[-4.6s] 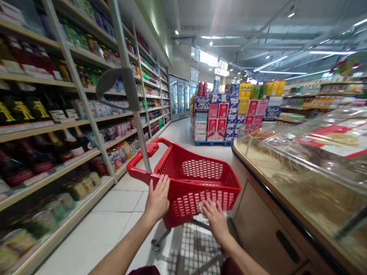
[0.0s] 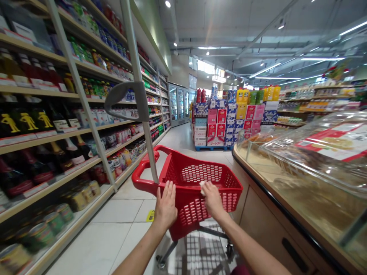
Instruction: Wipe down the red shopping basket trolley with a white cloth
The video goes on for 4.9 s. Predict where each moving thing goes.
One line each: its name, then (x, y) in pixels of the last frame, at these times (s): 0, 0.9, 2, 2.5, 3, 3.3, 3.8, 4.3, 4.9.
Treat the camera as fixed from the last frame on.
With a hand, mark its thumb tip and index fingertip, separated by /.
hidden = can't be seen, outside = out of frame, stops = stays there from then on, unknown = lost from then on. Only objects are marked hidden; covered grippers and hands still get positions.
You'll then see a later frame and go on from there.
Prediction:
white cloth: (203, 186) (174, 185) (169, 189) (173, 210) (195, 214) (201, 191) (215, 209) (228, 189) (231, 183)
left hand: (173, 206)/(175, 185) (146, 196)/(149, 179) (150, 204)/(158, 182) (148, 202)/(157, 182) (175, 201)/(179, 183) (170, 200)/(176, 183) (177, 201)/(181, 184) stops
right hand: (210, 194)/(202, 185) (181, 193)/(173, 184) (169, 200)/(161, 193) (179, 217)/(171, 213) (195, 212)/(188, 208) (207, 201)/(200, 195) (219, 209)/(211, 204) (235, 200)/(228, 191) (233, 190)/(226, 181)

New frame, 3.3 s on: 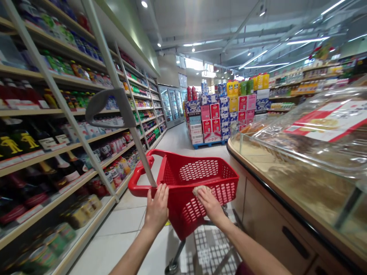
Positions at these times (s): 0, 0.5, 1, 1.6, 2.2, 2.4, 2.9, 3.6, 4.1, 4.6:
red shopping trolley: (187, 190) (186, 189) (187, 188) (186, 190) (185, 191) (187, 192) (186, 193) (186, 191) (188, 186) (190, 182)
white cloth: (197, 191) (213, 207) (224, 184) (227, 178) (189, 185) (217, 179) (192, 185) (166, 184) (177, 177) (190, 216)
left hand: (164, 205)/(169, 187) (172, 204)/(175, 187) (172, 204)/(175, 187) (174, 204)/(175, 187) (175, 208)/(176, 189) (176, 210)/(177, 190) (177, 209)/(177, 189) (155, 202)/(155, 184) (157, 198)/(158, 182) (164, 196)/(167, 181)
right hand: (203, 200)/(196, 195) (217, 206)/(208, 202) (232, 194)/(225, 186) (230, 184)/(222, 176) (201, 193)/(192, 187) (218, 185)/(209, 177) (202, 192)/(193, 183) (174, 195)/(165, 185) (179, 193)/(172, 183) (192, 207)/(185, 203)

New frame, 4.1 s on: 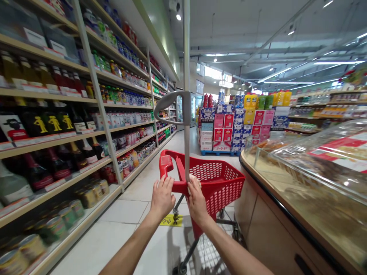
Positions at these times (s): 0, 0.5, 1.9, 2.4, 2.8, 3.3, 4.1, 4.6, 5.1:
red shopping trolley: (202, 189) (204, 186) (193, 184) (188, 186) (188, 187) (190, 187) (196, 186) stops
white cloth: (192, 179) (200, 219) (201, 181) (200, 180) (174, 176) (179, 179) (170, 178) (203, 183) (210, 184)
left hand: (172, 194)/(174, 179) (179, 194)/(183, 180) (190, 188)/(186, 176) (201, 182)/(202, 174) (180, 184)/(181, 175) (175, 188)/(180, 177) (168, 188)/(172, 176) (189, 187)/(195, 178) (202, 189)/(208, 181)
right hand: (192, 195)/(187, 183) (202, 211)/(196, 206) (209, 191)/(198, 183) (204, 193)/(201, 171) (212, 190)/(207, 176) (212, 185)/(208, 178) (221, 184)/(216, 184) (220, 186)/(215, 183) (225, 187)/(220, 181)

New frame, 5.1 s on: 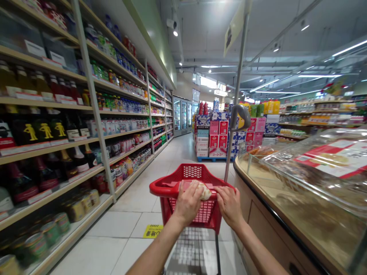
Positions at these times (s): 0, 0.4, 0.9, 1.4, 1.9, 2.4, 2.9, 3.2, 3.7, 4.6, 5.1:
red shopping trolley: (192, 194) (191, 193) (192, 192) (193, 192) (193, 192) (194, 193) (199, 194) (199, 194) (194, 196) stops
white cloth: (204, 192) (203, 191) (189, 185) (199, 185) (198, 188) (205, 192) (194, 189) (208, 193) (212, 196) (202, 193) (192, 187)
left hand: (195, 197)/(201, 188) (194, 197)/(199, 186) (189, 192)/(193, 182) (204, 195)/(207, 185) (192, 194)/(198, 185) (192, 195)/(199, 187) (184, 194)/(192, 186) (197, 197)/(205, 189) (199, 199)/(206, 191) (187, 198)/(195, 188) (189, 192)/(195, 185)
right hand: (218, 194)/(213, 188) (216, 195)/(210, 189) (219, 196)/(221, 180) (231, 190)/(234, 176) (219, 186)/(217, 176) (218, 192)/(216, 180) (228, 192)/(226, 182) (231, 192)/(228, 182) (225, 190)/(221, 181) stops

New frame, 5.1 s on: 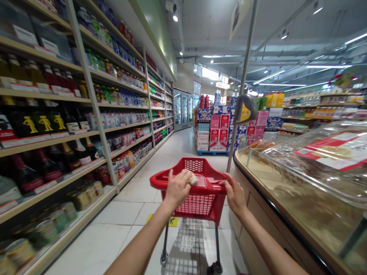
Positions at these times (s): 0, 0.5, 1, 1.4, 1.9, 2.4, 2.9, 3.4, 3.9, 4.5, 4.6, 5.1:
white cloth: (191, 179) (178, 178) (182, 181) (187, 185) (195, 180) (193, 177) (191, 186) (214, 179) (205, 185) (224, 184) (227, 183) (227, 176)
left hand: (189, 183)/(195, 176) (182, 185)/(188, 177) (171, 188)/(178, 179) (171, 189)/(179, 180) (188, 186)/(194, 177) (193, 183)/(199, 175) (190, 193)/(188, 174) (191, 189)/(190, 177) stops
right hand: (226, 182)/(223, 174) (227, 183)/(223, 174) (227, 183)/(223, 175) (229, 183)/(225, 175) (230, 184)/(225, 176) (232, 185)/(228, 175) (200, 188)/(196, 179) (215, 181)/(211, 176) (216, 186)/(209, 178) (228, 190)/(219, 181) (232, 184)/(223, 177) (227, 179)/(219, 175)

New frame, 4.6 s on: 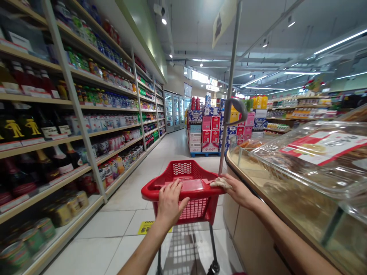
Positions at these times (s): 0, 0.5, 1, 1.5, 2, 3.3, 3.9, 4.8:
red shopping trolley: (183, 192) (184, 190) (183, 189) (184, 191) (185, 189) (180, 190) (178, 192) (182, 202)
white cloth: (220, 183) (220, 176) (214, 178) (215, 183) (207, 181) (188, 185) (209, 180) (207, 187)
left hand: (186, 195)/(183, 182) (185, 194)/(183, 181) (185, 195)/(182, 182) (187, 194)/(184, 181) (191, 193)/(187, 181) (184, 196)/(179, 190) (193, 201)/(187, 188) (180, 211)/(178, 198)
right hand: (225, 184)/(215, 178) (220, 179)/(211, 176) (217, 183)/(212, 178) (214, 181)/(209, 176) (208, 182)/(205, 173) (197, 182)/(190, 176) (215, 185)/(208, 176) (216, 188)/(210, 181)

